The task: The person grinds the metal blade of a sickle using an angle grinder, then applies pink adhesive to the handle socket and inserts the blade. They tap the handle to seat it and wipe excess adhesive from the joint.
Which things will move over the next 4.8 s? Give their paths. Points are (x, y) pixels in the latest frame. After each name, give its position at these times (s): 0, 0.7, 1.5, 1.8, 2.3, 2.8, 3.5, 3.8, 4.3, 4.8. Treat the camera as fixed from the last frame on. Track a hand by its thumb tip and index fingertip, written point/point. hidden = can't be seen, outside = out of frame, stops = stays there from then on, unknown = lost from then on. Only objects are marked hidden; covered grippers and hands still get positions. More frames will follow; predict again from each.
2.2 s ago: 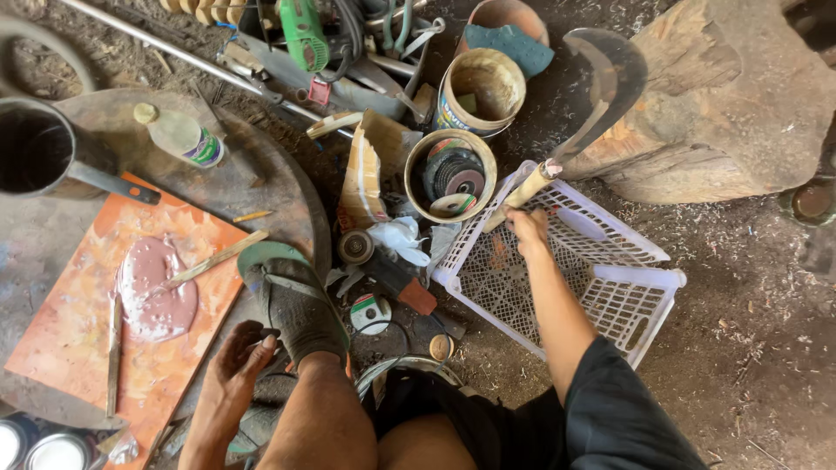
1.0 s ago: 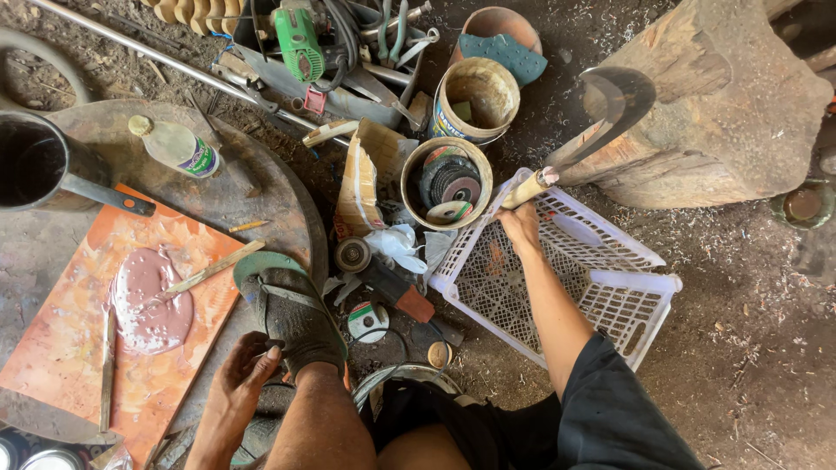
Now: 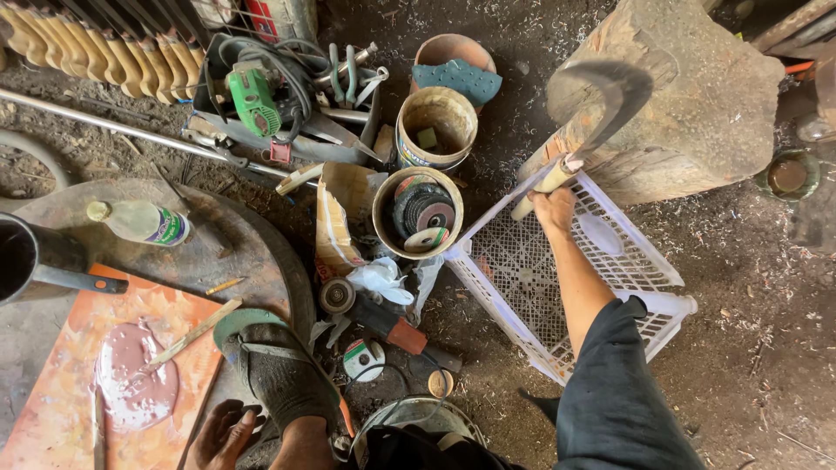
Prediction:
sickle with wooden handle: (570, 163) (583, 151) (575, 131) (579, 220) stops
left hand: (247, 414)/(240, 402) (286, 340)/(275, 305) (305, 333)/(292, 295) (292, 349)/(281, 312) (217, 415)/(218, 388) outside outside outside outside outside
right hand: (533, 192)/(535, 193) (530, 186)/(536, 190) (527, 173)/(533, 175) (553, 189)/(568, 176) (469, 255)/(475, 260) (295, 402)/(273, 376) (312, 440)/(292, 426) (301, 450)/(282, 437) (319, 455)/(304, 443) (281, 439)/(267, 430)

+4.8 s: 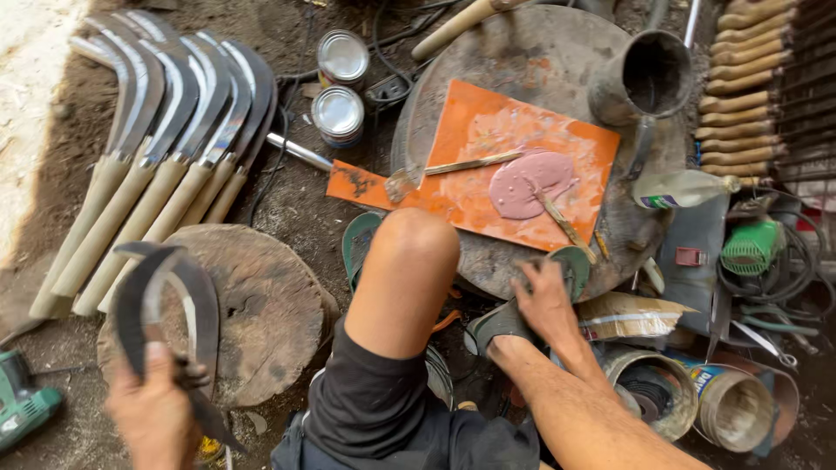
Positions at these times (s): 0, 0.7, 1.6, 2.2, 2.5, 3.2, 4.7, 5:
curved steel sickle blade: (135, 326) (455, 174) (554, 316) (602, 285) (667, 328) hidden (580, 266) (578, 268)
orange and black angle grinder: hidden hidden (530, 350) (703, 415) (772, 403) (704, 373) (618, 340) (611, 330)
left hand: (155, 340)/(158, 330) (473, 198)/(482, 186) (531, 286)/(536, 300) (572, 304)/(582, 274) (635, 394)/(644, 318) (631, 400)/(631, 343) (586, 269)/(572, 253) (583, 269)/(568, 259)
right hand: (515, 282)/(518, 265) (658, 316)/(680, 319) (526, 337)/(545, 340) (723, 433)/(702, 378) (787, 432)/(763, 376) (738, 382)/(710, 348) (604, 342)/(634, 348) (599, 337)/(637, 346)

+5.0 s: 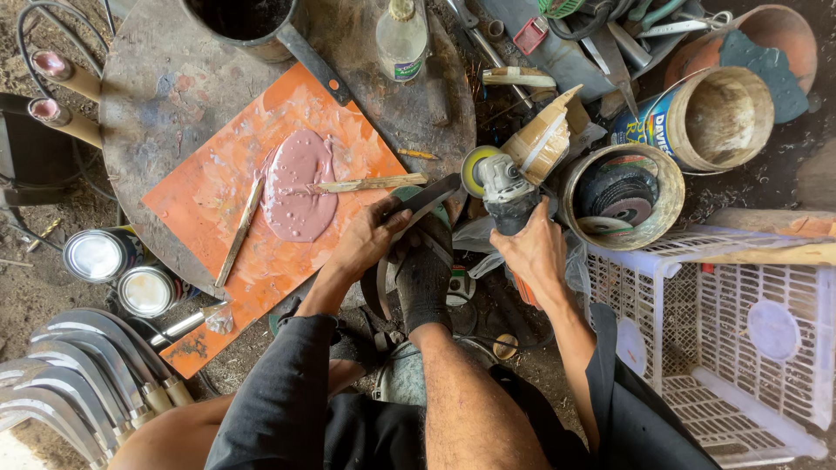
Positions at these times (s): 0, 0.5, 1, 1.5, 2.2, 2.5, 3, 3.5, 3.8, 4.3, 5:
curved steel sickle blade: (402, 219) (398, 223) (397, 222) (397, 221) (415, 216) (425, 215) (408, 225) (373, 225) stops
orange and black angle grinder: (512, 209) (503, 206) (520, 202) (502, 210) (516, 204) (523, 191) (528, 199) (510, 202) (508, 204) (519, 205) (523, 202)
left hand: (410, 213)/(407, 207) (404, 215)/(400, 205) (402, 218)/(400, 207) (404, 214)/(394, 198) (405, 222)/(412, 216) (402, 235)/(415, 223) (421, 241)/(427, 214) (396, 230)/(423, 204) (395, 229)/(421, 204) (392, 240)/(420, 212) (401, 235)/(415, 211)
right hand: (498, 234)/(543, 200) (491, 238)/(532, 205) (504, 231)/(536, 205) (487, 237)/(521, 205) (504, 236)/(529, 196) (509, 221)/(540, 189) (514, 228)/(546, 194) (505, 234)/(538, 197) (502, 237)/(545, 198) (510, 230)/(544, 203) (509, 229)/(543, 192)

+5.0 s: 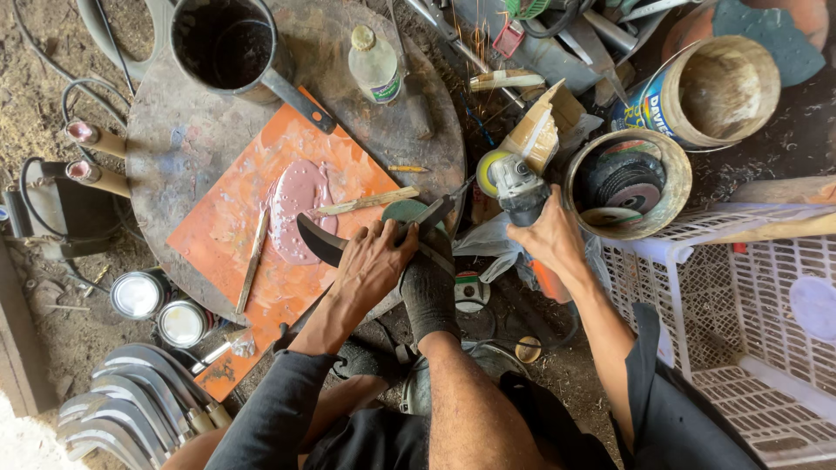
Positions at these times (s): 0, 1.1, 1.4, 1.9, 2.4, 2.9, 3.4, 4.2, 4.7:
curved steel sickle blade: (376, 245) (394, 241) (381, 243) (396, 246) (400, 242) (444, 203) (442, 213) (255, 282) (266, 283)
orange and black angle grinder: (524, 202) (536, 202) (531, 205) (503, 204) (523, 187) (503, 190) (479, 193) (454, 198) (513, 242)
left hand: (403, 248)/(415, 223) (399, 249)/(411, 224) (391, 217)/(394, 212) (397, 229)/(407, 222) (393, 233)/(401, 226) (475, 258)/(474, 219) (485, 281)/(472, 216) (281, 290)/(304, 285) (292, 286)/(309, 289)
right hand: (512, 231)/(544, 190) (515, 223)/(547, 186) (513, 230)/(540, 197) (492, 233)/(535, 177) (513, 214)/(545, 178) (540, 159)/(500, 160) (523, 152)/(488, 165) (532, 159)/(469, 174) (521, 250)/(530, 232)

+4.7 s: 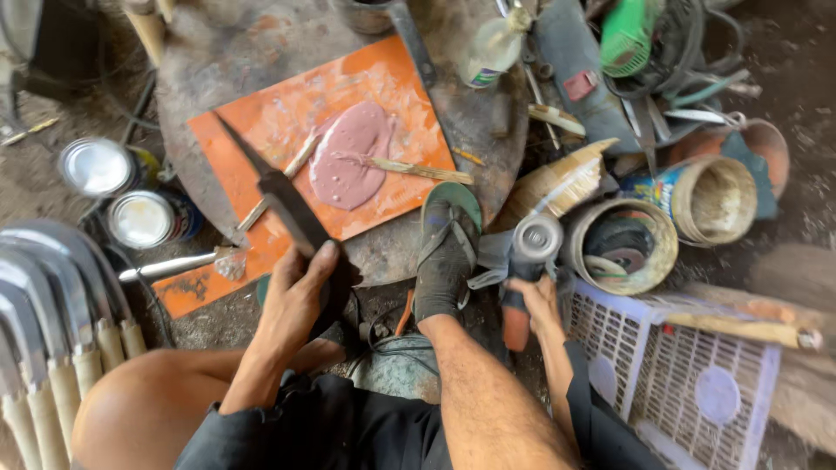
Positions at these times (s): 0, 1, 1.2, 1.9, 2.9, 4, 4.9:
curved steel sickle blade: (303, 228) (306, 250) (307, 260) (415, 398) (493, 178) (242, 258) (208, 245)
wooden handle with metal ferrule: (148, 33) (148, 33) (148, 33) (148, 33) (178, 27) (155, 315) (148, 296)
left hand: (334, 242)/(341, 252) (328, 276)/(344, 278) (338, 285)/(355, 279) (402, 354)/(423, 354) (209, 19)/outside (203, 262)/(192, 274) (174, 248)/(160, 250)
right hand: (508, 285)/(516, 272) (512, 275)/(525, 259) (530, 267)/(549, 249) (394, 329)/(335, 322) (413, 223)/(409, 211) (326, 228)/(302, 200) (435, 188)/(445, 175)

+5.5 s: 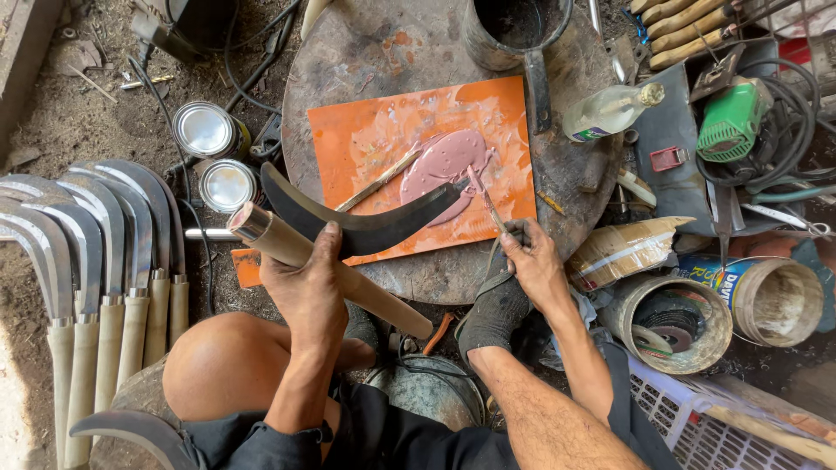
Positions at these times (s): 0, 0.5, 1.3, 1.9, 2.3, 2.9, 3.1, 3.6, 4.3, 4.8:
curved steel sickle blade: (362, 232) (352, 235) (347, 248) (357, 243) (349, 241) (330, 247) (335, 258) (393, 286) (407, 301) (399, 296)
wooden handle with metal ferrule: (334, 274) (324, 276) (321, 286) (339, 305) (338, 306) (296, 295) (280, 296) (325, 335) (320, 319) (318, 316)
flat wooden applicator stick: (490, 206) (505, 222) (513, 214) (488, 197) (470, 227) (514, 206) (506, 211) (525, 217) (508, 214) (484, 221)
left hand: (331, 226)/(314, 221) (324, 234)/(306, 229) (312, 242)/(294, 240) (301, 244)/(283, 235) (292, 242)/(280, 237) (288, 254)/(256, 238) (308, 264)/(275, 248) (381, 337)/(355, 329) (409, 393)/(406, 376) (408, 373)/(397, 365)
right hand: (501, 236)/(503, 232) (505, 237)/(515, 228) (514, 233)/(526, 231) (482, 231)/(487, 228) (476, 258)/(482, 254) (520, 221)/(527, 207) (515, 233)/(523, 227) (547, 244)/(550, 231) (528, 236)/(532, 218) (509, 245)/(502, 226)

